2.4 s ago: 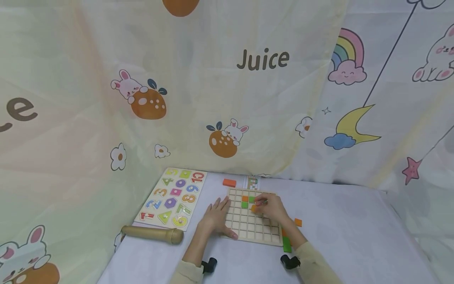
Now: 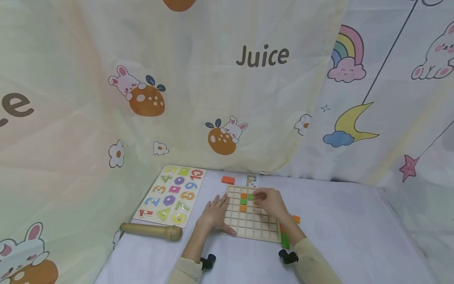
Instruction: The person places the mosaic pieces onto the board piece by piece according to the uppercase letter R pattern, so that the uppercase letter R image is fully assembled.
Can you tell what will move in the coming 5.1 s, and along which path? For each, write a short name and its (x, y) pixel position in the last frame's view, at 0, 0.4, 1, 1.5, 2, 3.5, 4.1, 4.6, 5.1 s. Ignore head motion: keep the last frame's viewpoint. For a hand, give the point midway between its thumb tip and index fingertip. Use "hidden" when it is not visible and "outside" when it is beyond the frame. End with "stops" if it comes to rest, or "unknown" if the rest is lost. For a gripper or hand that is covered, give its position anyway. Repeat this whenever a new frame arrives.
light green square tile: hidden hidden (284, 222) (284, 222) (285, 221) (277, 216) (269, 210) (264, 209) (258, 207)
right hand: (255, 200) (267, 202) (279, 209) (285, 218) (288, 223) (279, 212) (271, 207) (266, 205) (260, 203)

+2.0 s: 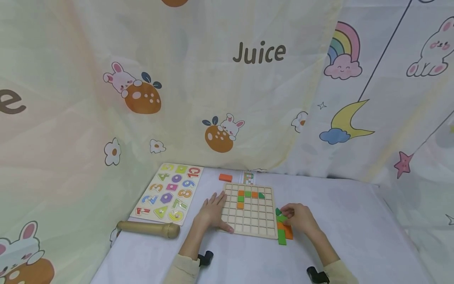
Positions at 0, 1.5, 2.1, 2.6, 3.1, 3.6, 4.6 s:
light green square tile: (282, 218) (274, 213) (266, 207) (261, 206) (255, 204) (249, 204) (248, 206)
right hand: (285, 219) (276, 209) (268, 204) (263, 202) (257, 201) (251, 200) (250, 203)

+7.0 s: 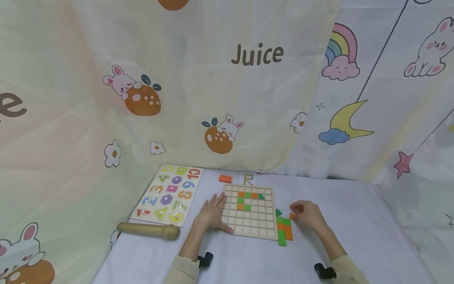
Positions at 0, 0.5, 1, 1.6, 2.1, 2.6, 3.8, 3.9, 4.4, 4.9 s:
orange square tile: (292, 216) (293, 216) (288, 212) (279, 209) (271, 207) (261, 206) (255, 208) stops
right hand: (296, 214) (296, 216) (292, 210) (282, 206) (273, 204) (263, 203) (259, 205) (261, 204) (273, 204) (280, 210)

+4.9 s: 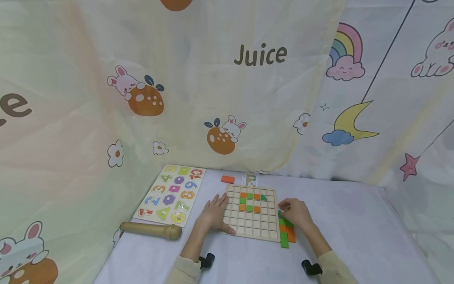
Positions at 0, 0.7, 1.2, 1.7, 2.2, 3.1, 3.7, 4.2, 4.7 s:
dark green quarter-circle tile: (280, 214) (280, 212) (277, 208) (269, 208) (264, 209) stops
right hand: (283, 212) (282, 213) (280, 206) (272, 204) (267, 206) (267, 206) (274, 206) (280, 213) (285, 222)

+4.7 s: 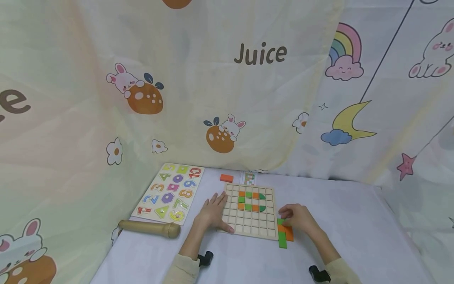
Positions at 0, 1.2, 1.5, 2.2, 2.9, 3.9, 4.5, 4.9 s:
light green square tile: (281, 222) (279, 214) (275, 210) (269, 204) (262, 202) stops
right hand: (283, 221) (282, 210) (279, 207) (271, 200) (265, 199) (275, 204) (287, 218) (290, 223)

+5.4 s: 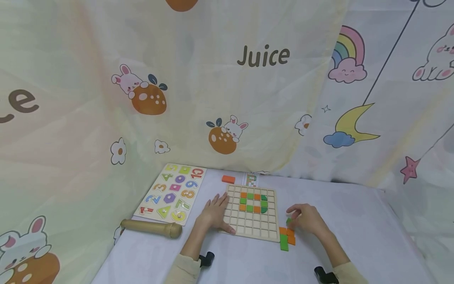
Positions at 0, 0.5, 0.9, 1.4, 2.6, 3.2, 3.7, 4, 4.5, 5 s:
light green square tile: (289, 222) (280, 218) (274, 215) (263, 213) (242, 213) stops
right hand: (290, 221) (284, 213) (276, 212) (265, 210) (244, 210) (246, 212) (254, 209) (260, 210) (279, 226) (284, 230)

